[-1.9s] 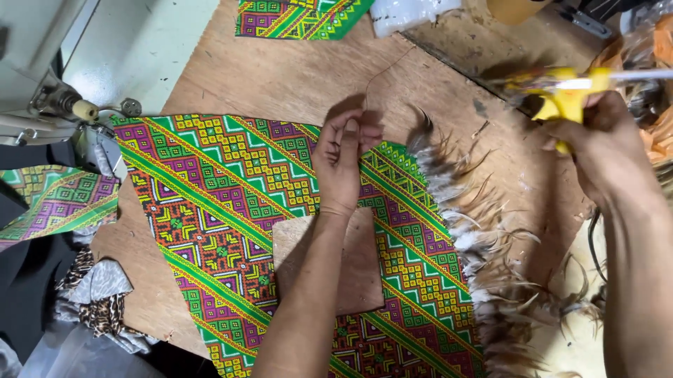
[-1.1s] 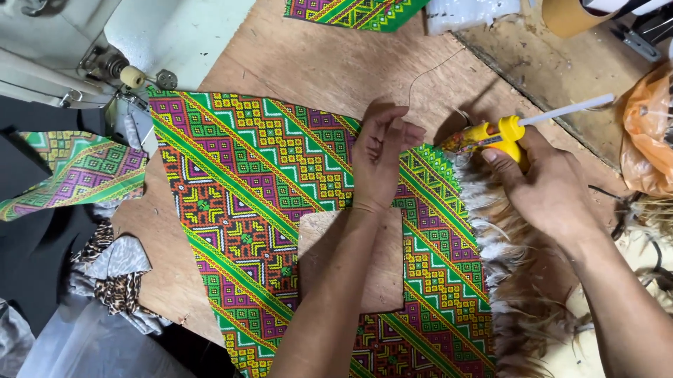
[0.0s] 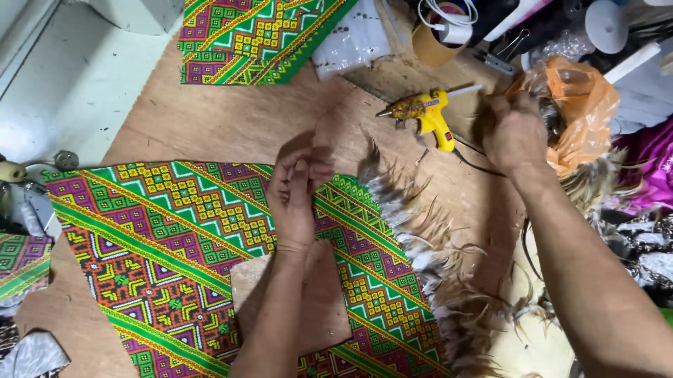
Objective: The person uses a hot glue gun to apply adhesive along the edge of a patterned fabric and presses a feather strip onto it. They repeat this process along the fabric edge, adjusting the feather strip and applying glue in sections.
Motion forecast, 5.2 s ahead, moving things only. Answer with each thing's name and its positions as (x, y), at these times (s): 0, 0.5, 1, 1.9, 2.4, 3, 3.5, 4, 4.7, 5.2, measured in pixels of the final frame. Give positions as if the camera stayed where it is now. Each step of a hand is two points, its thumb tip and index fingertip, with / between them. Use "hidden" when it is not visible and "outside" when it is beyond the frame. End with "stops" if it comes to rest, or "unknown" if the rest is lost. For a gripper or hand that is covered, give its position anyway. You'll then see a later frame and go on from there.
brown and white feather: hidden (510, 218) (507, 256) (502, 203) (512, 228) (449, 215) (371, 165) stops
left hand: (300, 162)/(311, 149) (391, 202)/(398, 189) (495, 249)/(487, 272) (478, 222)/(479, 208) (497, 234)/(498, 229) (426, 225)/(428, 219) (347, 203)/(336, 186) (348, 204)/(337, 192) (352, 206)/(340, 191) (378, 231)/(367, 217)
right hand: (487, 122)/(487, 105) (525, 228)/(527, 214) (522, 235)/(517, 214) (528, 219)/(521, 209) (520, 241)/(513, 227) (436, 215)/(435, 209) (358, 172)/(359, 166) (356, 171)/(358, 165) (377, 150)/(369, 141) (563, 326)/(560, 328)

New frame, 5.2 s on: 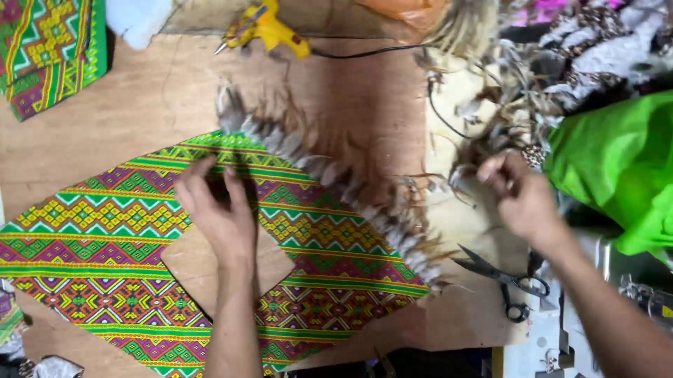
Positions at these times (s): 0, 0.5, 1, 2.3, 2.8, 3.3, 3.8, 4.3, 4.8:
grey and white feather: hidden (472, 183) (502, 224) (535, 208) (501, 213) (432, 208) (275, 191) (214, 158) (199, 159)
left hand: (226, 169)/(215, 161) (417, 294)/(418, 281) (509, 237)/(480, 217) (513, 200)/(495, 198) (486, 202)/(481, 201) (422, 204)/(427, 203) (254, 196)/(267, 187) (183, 169)/(203, 164) (185, 170)/(193, 163)
right hand: (486, 172)/(485, 176) (453, 183)/(465, 180) (509, 227)/(524, 239) (577, 214)/(577, 207) (531, 213)/(524, 210) (439, 215)/(446, 214) (276, 202)/(278, 191) (233, 162)/(235, 157) (203, 171)/(205, 158)

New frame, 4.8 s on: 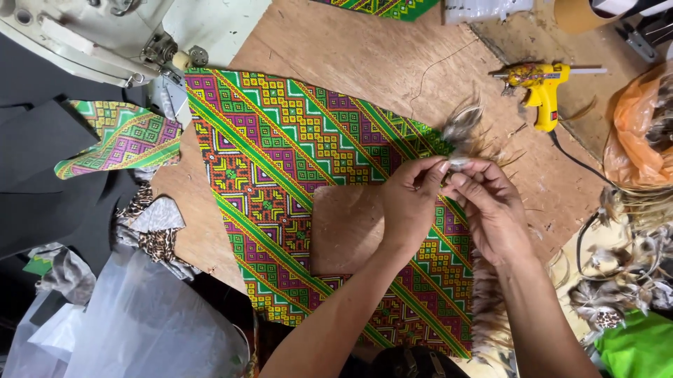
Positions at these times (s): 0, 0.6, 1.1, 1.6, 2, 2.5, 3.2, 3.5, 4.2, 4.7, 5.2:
grey and white feather: (459, 164) (461, 110) (451, 124) stops
left hand: (442, 164)/(443, 159) (404, 124)/(405, 117) (401, 125)/(404, 119) (405, 127)/(406, 118) (403, 122)/(404, 113) (400, 121)/(405, 111) (399, 122)/(406, 112) (401, 122)/(408, 111) (400, 123)/(406, 112) (400, 129)/(405, 116) (400, 200)/(401, 195)
right hand: (454, 175)/(456, 163) (462, 125)/(467, 116) (494, 146)/(458, 116) (475, 138)/(448, 120) (486, 130)/(489, 108) (443, 119)/(449, 113) (438, 125)/(438, 121) (442, 128)/(440, 121) (444, 130)/(445, 118) (579, 183)/(596, 173) (433, 376)/outside

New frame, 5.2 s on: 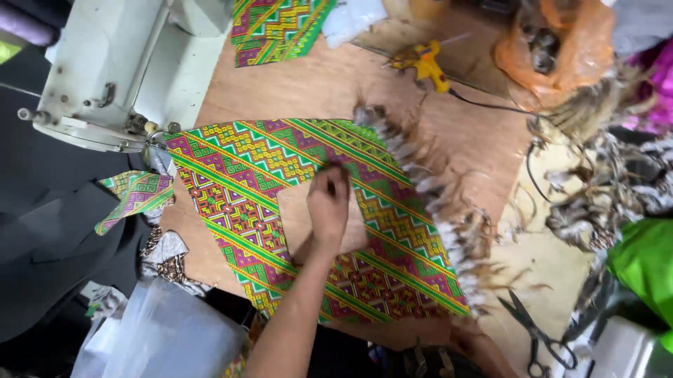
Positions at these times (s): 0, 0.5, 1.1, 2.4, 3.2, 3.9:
patterned fabric with square cutout and feather trim: (297, 176) (324, 158) (428, 236) (360, 221) (370, 187) (369, 187)
black scissors: (536, 334) (519, 315) (525, 322) (543, 341) stops
left hand: (337, 179)/(339, 175) (385, 211)/(369, 211) (464, 251)/(429, 204) (354, 252)/(329, 255) (364, 257)/(348, 257) (363, 258)/(344, 263)
right hand: (447, 344)/(454, 349) (519, 328)/(537, 314) (524, 330)/(534, 324) (473, 302)/(473, 293) (555, 213)/(566, 197) (536, 200)/(546, 192)

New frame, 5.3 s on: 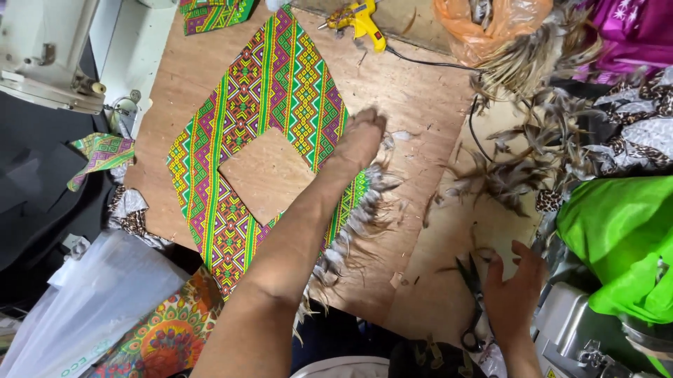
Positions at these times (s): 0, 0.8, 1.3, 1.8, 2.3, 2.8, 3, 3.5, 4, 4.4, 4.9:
yellow hot glue gun: (360, 21) (360, 21) (360, 21) (360, 21) (362, 11) (435, 94) (417, 122) (379, 130) (380, 132) (382, 130) (384, 121)
left hand: (370, 138)/(381, 126) (396, 337)/(408, 312) (275, 375)/outside (299, 346)/(304, 342) (274, 321)/(277, 318) (320, 174)/(319, 151) (330, 175)/(329, 145) (335, 180)/(335, 151) stops
right hand: (499, 260)/(516, 245) (481, 252)/(477, 248) (545, 191)/(559, 171) (482, 163)/(487, 164) (369, 27)/(377, 12) (445, 117)/(441, 98) (422, 132)/(411, 118) (380, 140)/(380, 132) (379, 143)/(378, 132) (380, 141)/(381, 133) (382, 133)/(382, 122)

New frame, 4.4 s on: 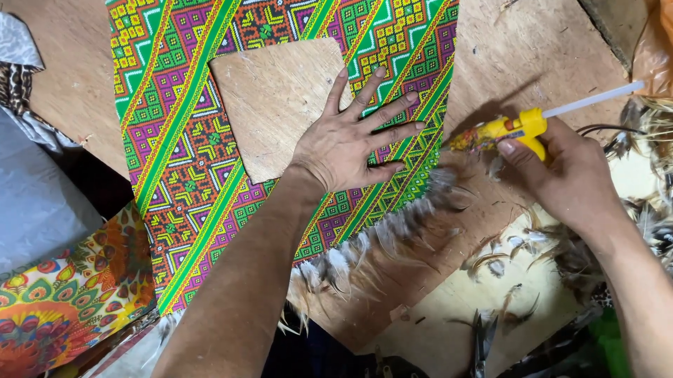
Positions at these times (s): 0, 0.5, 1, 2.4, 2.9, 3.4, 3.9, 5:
yellow hot glue gun: (512, 131) (522, 120) (513, 114) (589, 23) stops
small white feather: (495, 166) (495, 166) (495, 166) (495, 166) (495, 166) (492, 172) (501, 136) (447, 159)
right hand: (504, 147)/(505, 133) (516, 137)/(518, 120) (507, 127)/(506, 110) (534, 167)/(523, 148) (513, 171)/(508, 160) (501, 195)/(484, 165) (511, 147)/(505, 139) (449, 163)/(452, 147)

